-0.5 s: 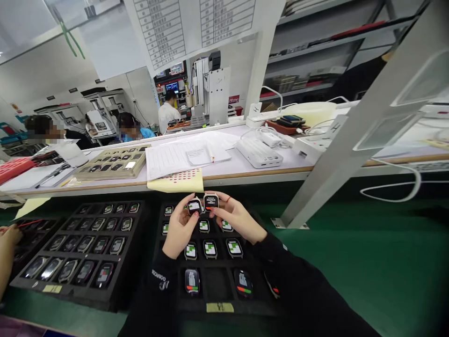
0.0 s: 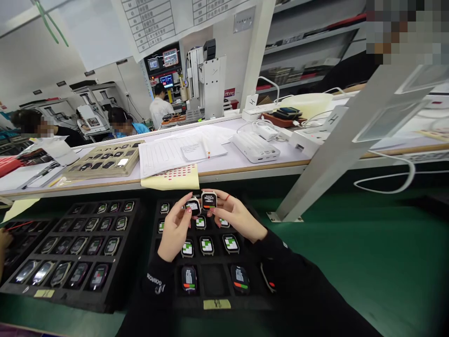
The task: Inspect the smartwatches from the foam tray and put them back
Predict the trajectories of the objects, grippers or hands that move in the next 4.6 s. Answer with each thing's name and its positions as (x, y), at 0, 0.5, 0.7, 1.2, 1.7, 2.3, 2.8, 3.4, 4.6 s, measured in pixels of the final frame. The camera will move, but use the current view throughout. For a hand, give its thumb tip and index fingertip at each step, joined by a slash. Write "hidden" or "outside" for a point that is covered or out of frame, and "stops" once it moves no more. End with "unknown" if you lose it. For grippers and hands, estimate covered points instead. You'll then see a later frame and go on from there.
smartwatch with light case: (192, 207) (194, 208) (194, 208) (193, 208) (189, 206) (187, 207) (190, 207) (192, 207) (173, 235)
smartwatch with pale gold case: (208, 199) (210, 200) (210, 200) (213, 201) (214, 201) (214, 200) (212, 200) (212, 201) (209, 233)
left hand: (192, 208)/(192, 194) (197, 212)/(194, 195) (198, 213)/(194, 196) (197, 213)/(194, 196) (197, 213)/(187, 193) (196, 213)/(186, 194) (194, 212)/(188, 195) (195, 214)/(190, 196) (170, 227)/(177, 221)
right hand: (208, 209)/(201, 191) (209, 208)/(203, 192) (208, 208)/(203, 192) (208, 203)/(205, 194) (221, 191)/(206, 192) (220, 192)/(206, 191) (212, 207)/(206, 187) (211, 208)/(205, 190) (212, 251)/(201, 219)

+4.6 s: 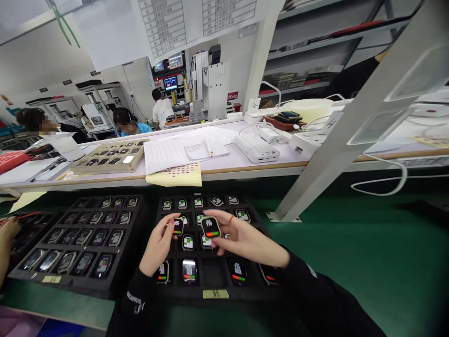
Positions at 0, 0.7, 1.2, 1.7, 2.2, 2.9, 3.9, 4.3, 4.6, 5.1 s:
smartwatch with light case: (177, 226) (168, 241) hidden hidden hidden (168, 241) stops
smartwatch with pale gold case: (210, 227) (216, 272) stops
smartwatch with green-white screen: (188, 242) (188, 242) (188, 242) (189, 245) (188, 243) (205, 243) (210, 244) (208, 247) (210, 247) (197, 248)
left hand: (174, 220)/(180, 216) (171, 233)/(175, 233) (189, 237)/(190, 237) (185, 235)/(192, 241) (186, 233)/(190, 234) (208, 241)/(205, 228) (202, 238)/(210, 241) (201, 240)/(214, 247) (203, 244)/(217, 255) (208, 259)/(202, 238)
right hand: (213, 243)/(203, 213) (239, 255)/(227, 249) (257, 229)/(253, 236) (258, 228)/(257, 236) (257, 227)/(251, 231) (213, 247)/(205, 249) (213, 251)/(212, 254) (211, 250)/(211, 253) (213, 249)/(216, 254) (254, 225)/(247, 227)

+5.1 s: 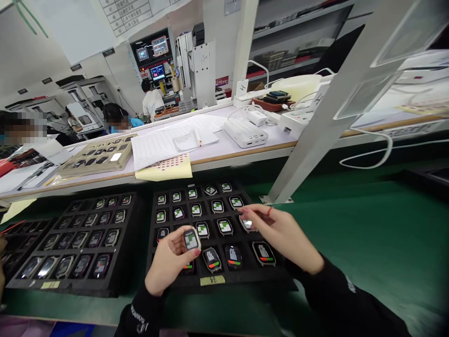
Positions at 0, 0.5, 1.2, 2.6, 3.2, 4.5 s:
smartwatch with green-white screen: (248, 223) (248, 223) (250, 225) (205, 234) (201, 238) (182, 237)
left hand: (201, 249)/(195, 229) (200, 248)/(194, 233) (209, 234)/(210, 219) (206, 239)/(207, 224) (207, 253)/(204, 226) (189, 250)/(179, 222)
right hand: (244, 211)/(238, 214) (256, 215)/(253, 219) (247, 211)/(248, 218) (214, 233)/(216, 237) (210, 240)/(201, 241) (204, 237)/(201, 230)

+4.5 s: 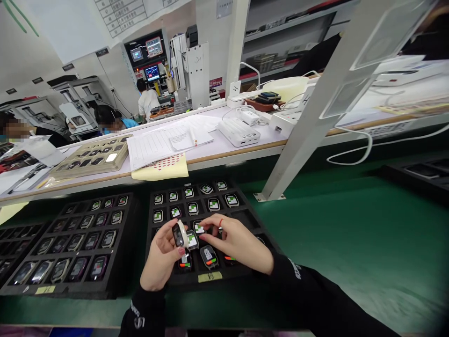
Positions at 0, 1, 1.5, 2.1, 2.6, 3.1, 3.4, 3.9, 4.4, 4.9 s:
smartwatch with green-white screen: (192, 241) (188, 241) (188, 234) (205, 230) (206, 233) (207, 234) (205, 231) (207, 229) (209, 230) (211, 228)
smartwatch with green-white screen: (180, 235) (169, 240) (168, 236) (184, 238) (188, 243) (187, 240) (183, 233) (188, 233) (191, 234) (192, 236)
left hand: (186, 248)/(176, 221) (175, 249)/(169, 225) (176, 243)/(169, 224) (194, 246)/(188, 225) (198, 247)/(194, 232) (200, 246)/(193, 230) (190, 237)/(184, 219) (182, 230)/(187, 220) (189, 234)/(191, 221) (188, 234)/(191, 224)
right hand: (201, 235)/(198, 228) (194, 253)/(183, 236) (190, 248)/(183, 227) (204, 222)/(198, 215) (205, 226)/(199, 224) (204, 225)/(205, 229) (202, 223)/(199, 221) (205, 221)/(201, 221) (206, 222)/(201, 222) (206, 226)/(203, 221)

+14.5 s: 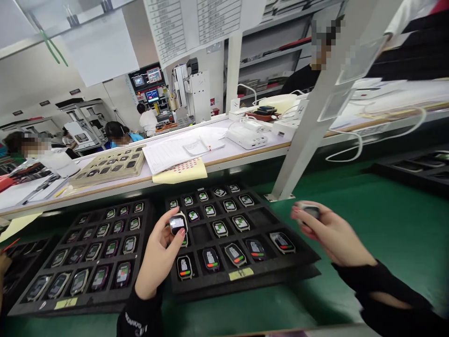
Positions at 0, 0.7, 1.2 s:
smartwatch with green-white screen: (307, 212) (232, 185) (232, 185)
smartwatch with green-white screen: (177, 225) (214, 194) (213, 191)
left hand: (183, 229)/(177, 209) (216, 199)/(208, 183) (213, 192)/(205, 179)
right hand: (294, 205)/(293, 208) (228, 185)/(219, 181) (238, 171)/(220, 177)

